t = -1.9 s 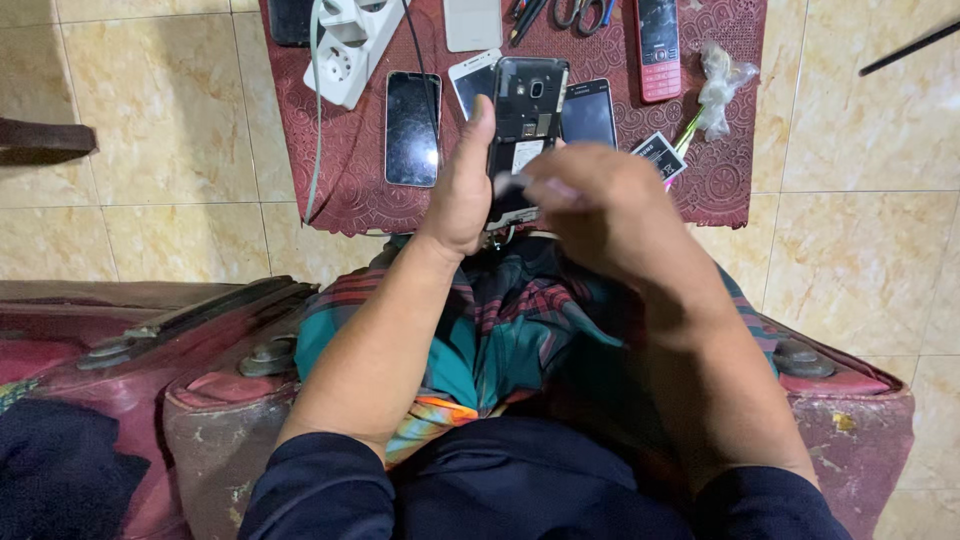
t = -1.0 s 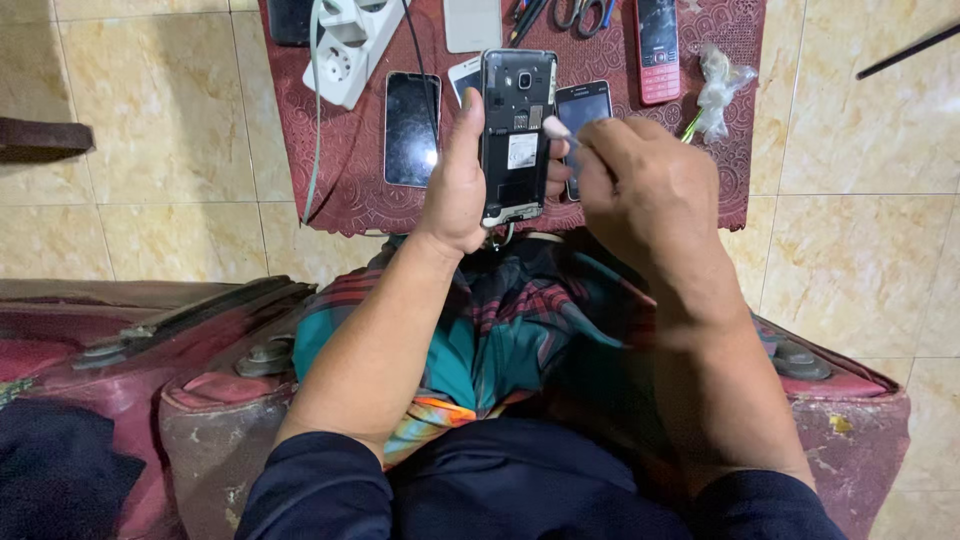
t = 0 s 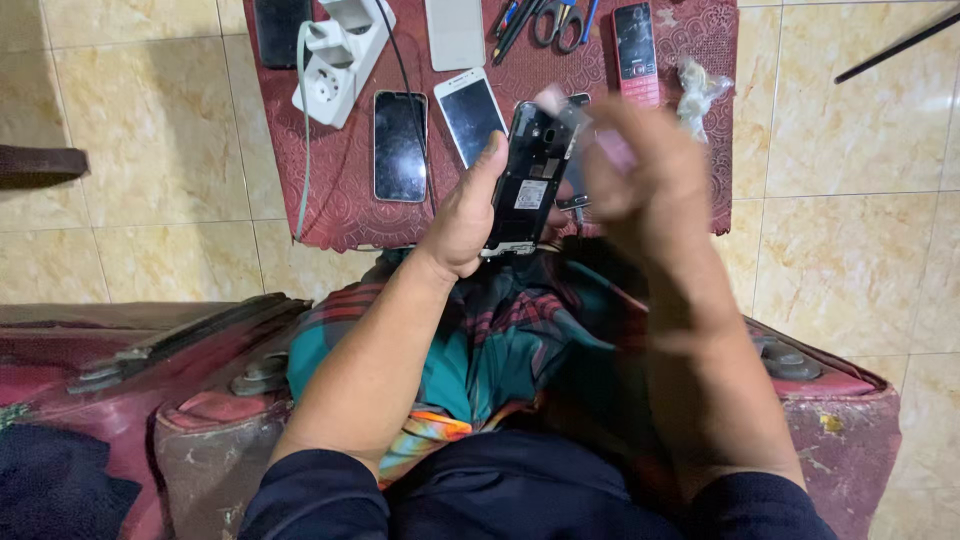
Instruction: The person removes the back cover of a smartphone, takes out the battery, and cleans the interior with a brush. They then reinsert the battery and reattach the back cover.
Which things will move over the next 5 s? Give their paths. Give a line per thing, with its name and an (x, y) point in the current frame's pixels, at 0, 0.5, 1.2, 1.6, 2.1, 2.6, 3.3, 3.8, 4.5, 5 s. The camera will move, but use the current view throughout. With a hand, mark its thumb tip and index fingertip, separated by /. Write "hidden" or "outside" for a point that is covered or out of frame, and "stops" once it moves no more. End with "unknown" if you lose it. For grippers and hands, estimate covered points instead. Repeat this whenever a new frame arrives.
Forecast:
black Samsung smartphone: (528, 177) (507, 158) (511, 156) (500, 151) (477, 143) (491, 146) (479, 144) (486, 149) (491, 157) (512, 173)
small pale pink brush: (588, 127) (556, 177) (521, 184) (545, 191) (529, 204) (514, 184) (531, 201) (560, 160) (565, 174) (600, 127)
left hand: (491, 136)/(556, 158) (457, 113)/(540, 142) (462, 117)/(532, 128) (448, 112)/(525, 134) (421, 105)/(503, 118) (439, 106)/(519, 136) (425, 112)/(501, 121) (427, 115)/(509, 126) (433, 109)/(522, 127) (467, 126)/(541, 151)
right hand: (586, 130)/(583, 110) (564, 201)/(548, 184) (527, 198)/(524, 183) (554, 207)/(545, 188) (544, 215)/(526, 191) (528, 191)/(516, 170) (545, 200)/(531, 182) (561, 164)/(553, 152) (579, 173)/(564, 143) (596, 145)/(585, 123)

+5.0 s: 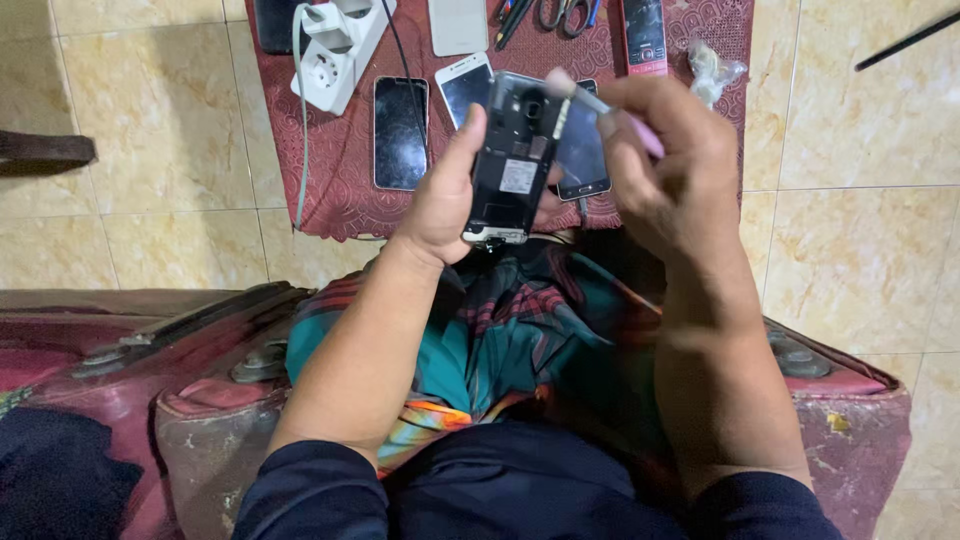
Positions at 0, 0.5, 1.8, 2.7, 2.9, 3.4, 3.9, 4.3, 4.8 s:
black Samsung smartphone: (514, 159) (525, 157) (493, 144) (512, 171) (510, 160) (517, 177) (496, 155) (491, 151) (474, 145)
small pale pink brush: (606, 111) (544, 186) (566, 174) (591, 113) (503, 230) (564, 122) (510, 250) (571, 104) (541, 216)
left hand: (468, 110)/(544, 136) (482, 114)/(546, 130) (453, 105)/(524, 121) (462, 106)/(550, 136) (468, 99)/(550, 142) (479, 116)/(547, 133) (445, 89)/(527, 125) (440, 85)/(525, 108) (409, 87)/(502, 111)
right hand: (601, 130)/(590, 106) (557, 195)/(540, 175) (567, 175)/(560, 157) (596, 120)/(583, 106) (545, 227)/(519, 198) (591, 121)/(580, 105) (531, 238)/(510, 222) (588, 125)/(577, 115) (553, 227)/(534, 206)

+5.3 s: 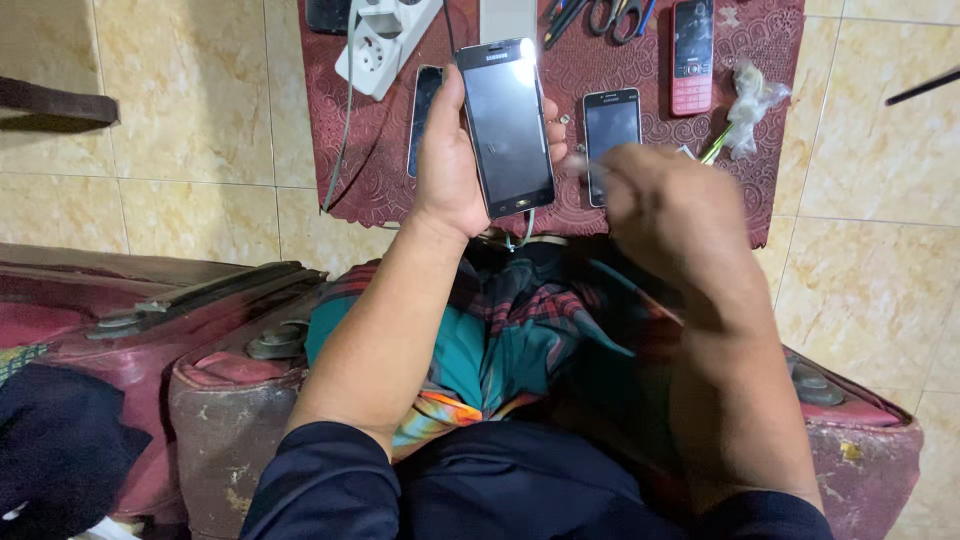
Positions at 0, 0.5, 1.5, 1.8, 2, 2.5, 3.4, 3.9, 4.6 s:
black Samsung smartphone: (506, 127) (538, 154) (547, 169) (542, 166) (536, 161) (537, 163) (539, 170) (555, 171) (549, 163)
small pale pink brush: (597, 172) (585, 168) (613, 200) (602, 183) (582, 224) (594, 210) (595, 196) (604, 171) (677, 84)
left hand: (441, 66)/(533, 88) (496, 84)/(564, 109) (513, 100)/(584, 124) (502, 102)/(573, 114) (494, 94)/(572, 125) (499, 92)/(572, 128) (534, 118)/(556, 142) (548, 141)/(556, 134) (537, 118)/(582, 132)
right hand: (607, 178)/(600, 169) (594, 192)/(584, 161) (628, 181)/(625, 171) (618, 192)/(597, 178) (601, 226)/(584, 210) (601, 220)/(593, 199) (614, 208)/(579, 182) (606, 180)/(610, 169) (687, 106)/(685, 100)

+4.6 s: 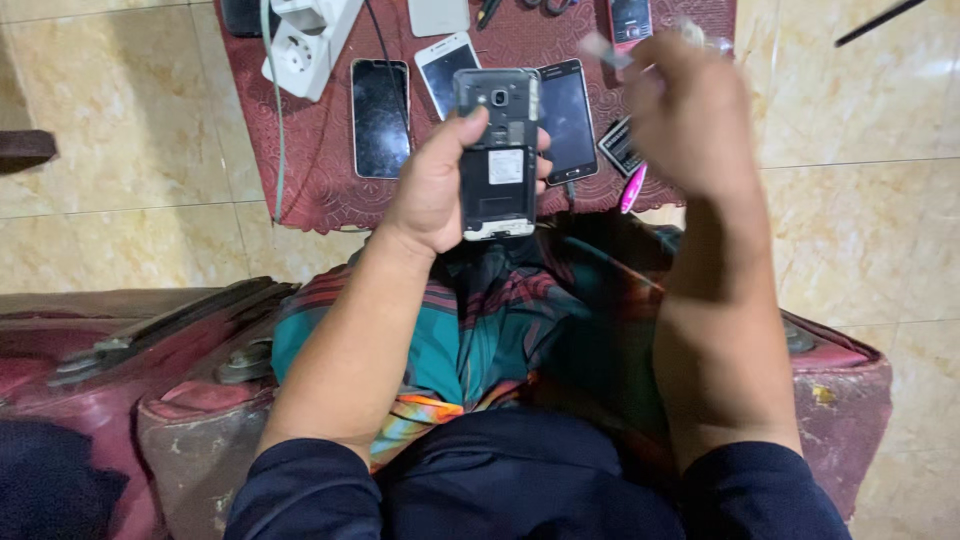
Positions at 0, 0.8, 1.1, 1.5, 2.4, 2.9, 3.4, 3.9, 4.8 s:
black Samsung smartphone: (498, 153) (406, 114) (392, 119) (391, 119) (402, 110) (413, 101) (434, 100) (439, 105) (436, 108)
small pale pink brush: (618, 60) (623, 109) stops
Samsung phone battery: (619, 145) (614, 161) (603, 165) (599, 168) (538, 117) (504, 132) (416, 172) (424, 160) (404, 157)
left hand: (480, 108)/(527, 118) (342, 63)/(416, 61) (334, 66)/(405, 63) (334, 67)/(405, 57) (356, 62)/(420, 56) (337, 50)/(427, 39) (368, 67)/(451, 60) (377, 75)/(465, 73) (371, 76)/(451, 65)
right hand: (629, 81)/(627, 75) (635, 150)/(662, 138) (624, 160)/(651, 136) (610, 175)/(650, 137) (594, 108)/(608, 100) (579, 105)/(588, 100) (491, 151)/(480, 121) (493, 144)/(498, 131) (476, 191)/(477, 114)

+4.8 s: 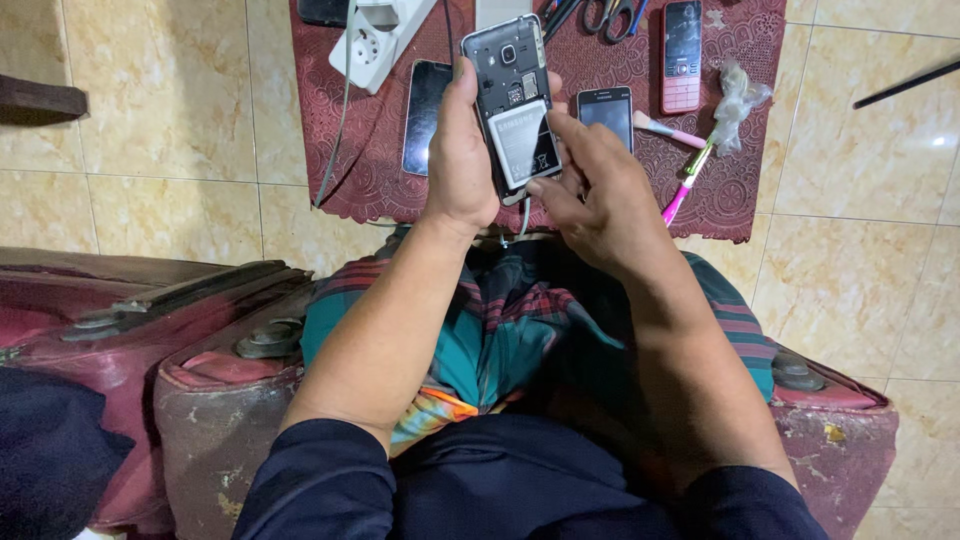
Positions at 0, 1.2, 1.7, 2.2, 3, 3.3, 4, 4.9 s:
black Samsung smartphone: (513, 105) (511, 109) (512, 106) (513, 109) (498, 105) (494, 104) (500, 114) (554, 108)
Samsung phone battery: (525, 144) (522, 145) (521, 143) (519, 148) (509, 138) (506, 136) (507, 142) (557, 147)
left hand: (456, 65)/(534, 65) (450, 71)/(535, 70) (456, 72)/(535, 68) (460, 64)/(536, 74) (437, 56)/(524, 62) (432, 56)/(518, 60) (445, 69)/(516, 67) (558, 144)/(569, 114)
right hand: (537, 191)/(552, 116) (540, 170)/(564, 139) (536, 181)/(559, 124) (538, 186)/(530, 131) (550, 168)/(518, 131) (547, 169)/(522, 134) (538, 164)/(517, 141) (579, 143)/(569, 138)

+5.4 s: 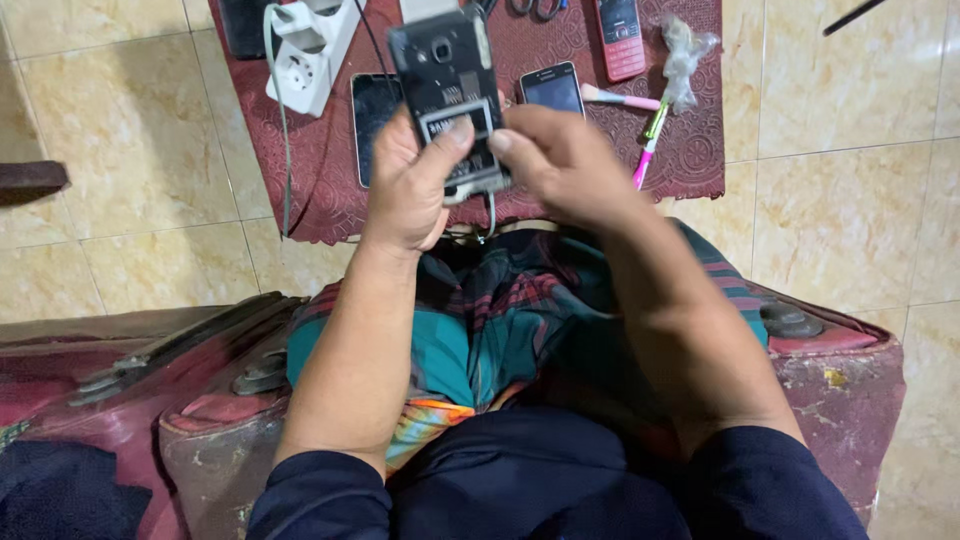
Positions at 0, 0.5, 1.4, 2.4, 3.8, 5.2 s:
black Samsung smartphone: (450, 105) (304, 85) (221, 80) (259, 81) (429, 83) (438, 123)
Samsung phone battery: (458, 144) (328, 103) (233, 88) (278, 97) hidden hidden
gold phone back cover: (427, 9) (427, 9) (427, 9) outside (458, 113) (462, 112)
left hand: (467, 122)/(470, 98) (321, 86)/(309, 47) (226, 75)/(201, 46) (175, 78)/(254, 33) (416, 97)/(450, 74) (404, 108)/(463, 88)
right hand: (502, 142)/(489, 134) (578, 110)/(598, 98) (469, 84)/(480, 78) outside (468, 167)/(492, 87) (458, 187)/(483, 91)

